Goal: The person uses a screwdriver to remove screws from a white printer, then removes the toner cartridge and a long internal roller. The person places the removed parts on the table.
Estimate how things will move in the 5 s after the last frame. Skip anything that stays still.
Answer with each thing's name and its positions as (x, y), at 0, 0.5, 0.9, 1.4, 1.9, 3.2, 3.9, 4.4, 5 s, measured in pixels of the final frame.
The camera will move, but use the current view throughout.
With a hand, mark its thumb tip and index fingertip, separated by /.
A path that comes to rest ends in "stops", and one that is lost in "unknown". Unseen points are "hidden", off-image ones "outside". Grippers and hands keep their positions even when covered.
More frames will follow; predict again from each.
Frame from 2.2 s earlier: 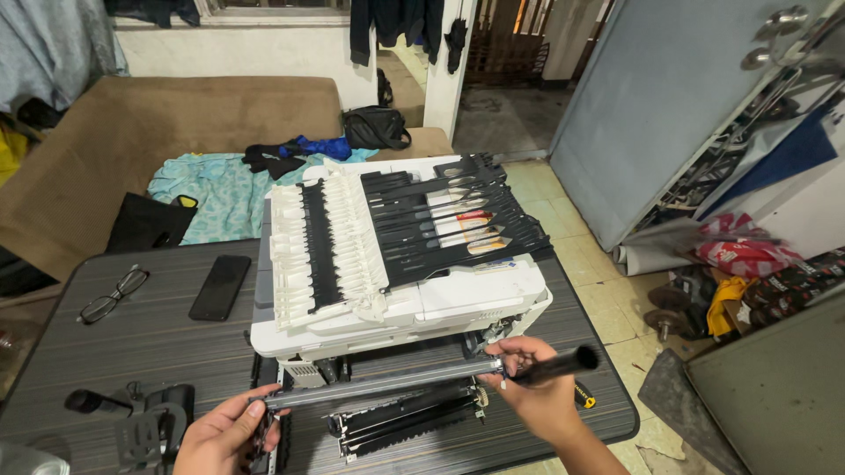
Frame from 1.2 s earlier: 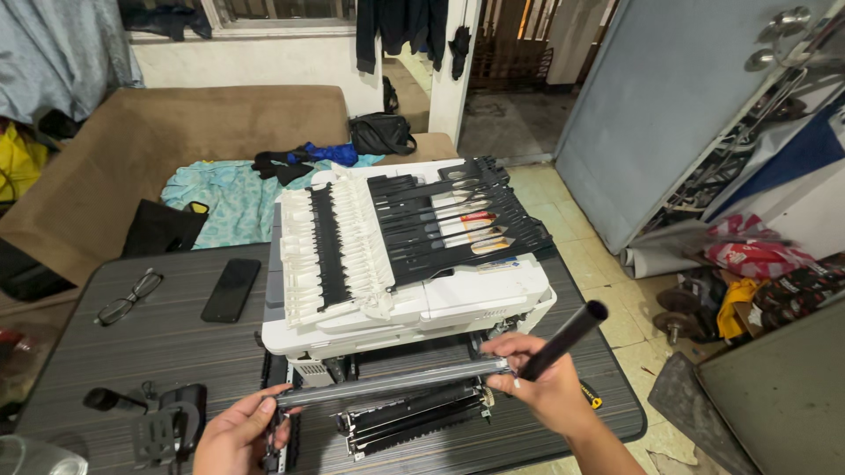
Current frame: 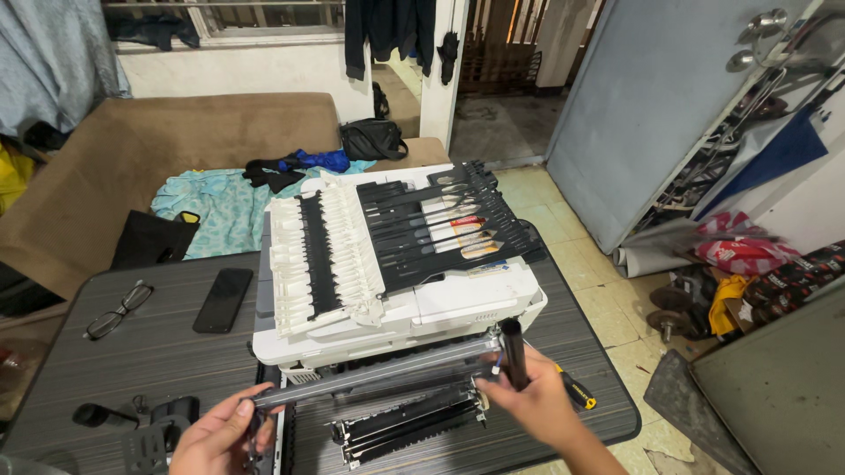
long grey metal fuser heater bar: (374, 372) (341, 354) (340, 349) (332, 361) (328, 381) (318, 353) (315, 377) stops
black tubular fuser roller sleeve: (514, 354) (513, 364) (480, 374) (499, 356) (505, 362) (473, 376) (490, 356) (505, 354) (475, 366)
small dark plastic roller end cap: (494, 359) (495, 365) (495, 371) (496, 377) (509, 381) hidden (492, 378) hidden hidden
left hand: (248, 403)/(273, 388) (213, 401)/(242, 383) (212, 398)/(239, 381) (194, 408)/(219, 383) (176, 406)/(200, 379) (171, 402)/(194, 378) (163, 405)/(182, 380) (154, 409)/(171, 382) (172, 402)/(185, 374)
right hand: (480, 385)/(499, 381) (499, 417)/(502, 396) (460, 442)/(457, 421) (495, 394)/(497, 374) (503, 396)/(514, 386) (448, 433)/(442, 411) (489, 397)/(488, 379) (531, 365)/(515, 330) (519, 383)/(508, 356)

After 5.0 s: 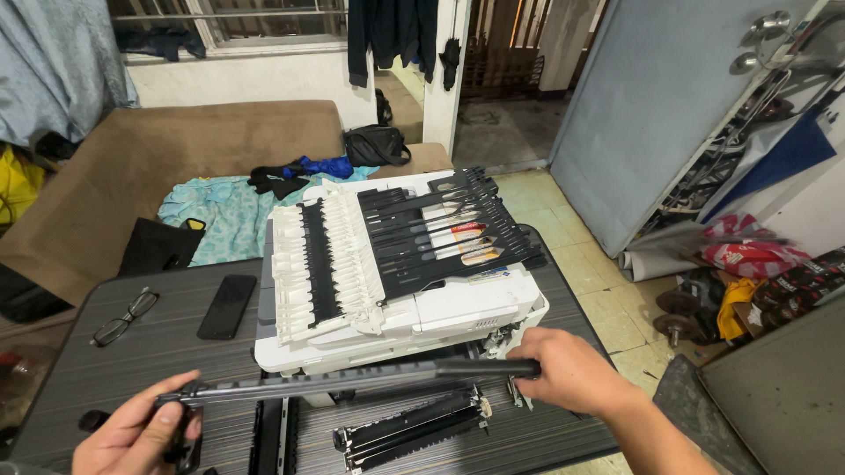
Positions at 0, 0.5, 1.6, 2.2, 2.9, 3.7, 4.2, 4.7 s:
long grey metal fuser heater bar: (317, 384) (354, 393) (407, 409) (400, 413) (392, 417) (404, 395) (418, 401) (435, 412)
black tubular fuser roller sleeve: (475, 369) (455, 390) (412, 410) (424, 417) (398, 413) (402, 396) (418, 401) (436, 409)
left hand: (176, 406)/(189, 378) (226, 408)/(241, 377) (327, 421)/(343, 390) (397, 444)/(412, 400) (360, 450)/(366, 412) (369, 440)/(377, 403) (386, 459)/(402, 437) (409, 453)/(426, 447)
right hand: (520, 386)/(509, 359) (490, 419)/(489, 400) (446, 444)/(453, 435) (424, 463)/(425, 442) (489, 379)/(478, 356) (473, 393)/(462, 366) (473, 384)/(471, 358) (485, 359)/(483, 332)

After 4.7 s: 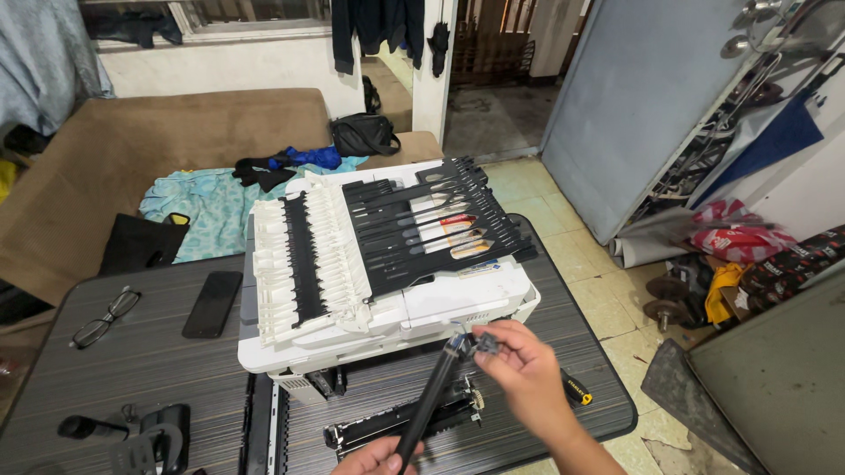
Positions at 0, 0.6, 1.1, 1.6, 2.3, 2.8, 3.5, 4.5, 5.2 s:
long grey metal fuser heater bar: (425, 409) (427, 396) (430, 391) (430, 392) (431, 402) (430, 403) (434, 423) (356, 414) (374, 390)
black tubular fuser roller sleeve: (426, 406) (427, 396) (430, 389) (430, 391) (431, 402) (430, 403) (434, 423) (363, 411) (377, 389)
small dark plastic roller end cap: (486, 344) (474, 333) (471, 324) (468, 329) (469, 344) (470, 347) (481, 368) (483, 382) (487, 345)
left hand: (399, 452)/(417, 445) (402, 445)/(414, 431) (406, 437)/(411, 412) (404, 443)/(407, 413) (401, 454)/(413, 443) (402, 453)/(410, 437) (404, 472)/(407, 445) (309, 430)/(227, 409) (265, 439)/(232, 401)
right hand: (475, 357)/(472, 329) (466, 351)/(475, 321) (481, 338)/(479, 314) (478, 341)/(477, 321) (481, 334)/(470, 330) (489, 346)/(472, 337) (478, 351)/(475, 341) (496, 390)/(490, 369) (503, 347)/(495, 338)

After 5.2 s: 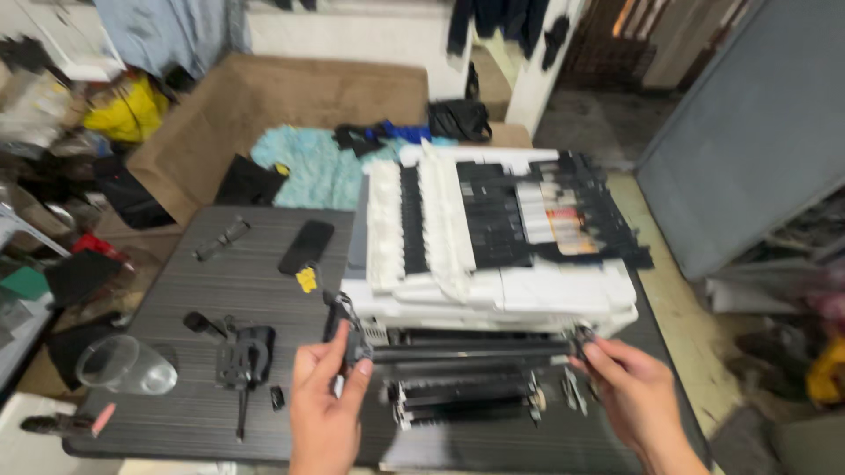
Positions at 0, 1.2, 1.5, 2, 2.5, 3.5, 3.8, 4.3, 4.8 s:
long grey metal fuser heater bar: (465, 356) (470, 404) (473, 402) (472, 404) (473, 410) (460, 397) (452, 393) stops
black tubular fuser roller sleeve: (467, 356) (473, 404) (475, 402) (475, 404) (474, 410) (461, 393) (454, 390) (450, 390) (458, 395)
small dark plastic roller end cap: (581, 346) (542, 401) (546, 401) (545, 403) (546, 407) (516, 394) stops
left hand: (370, 368)/(348, 328) (400, 425)/(394, 412) (405, 425)/(397, 411) (405, 424)/(393, 410) (406, 423)/(391, 410) (382, 391)/(381, 384) (380, 386)/(378, 385) (382, 387)/(383, 384) (378, 412)/(376, 403)
right hand: (596, 353)/(588, 342) (551, 408)/(551, 401) (554, 411)/(553, 402) (555, 415)/(554, 405) (551, 420)/(554, 412) (400, 444)/(397, 377) stops

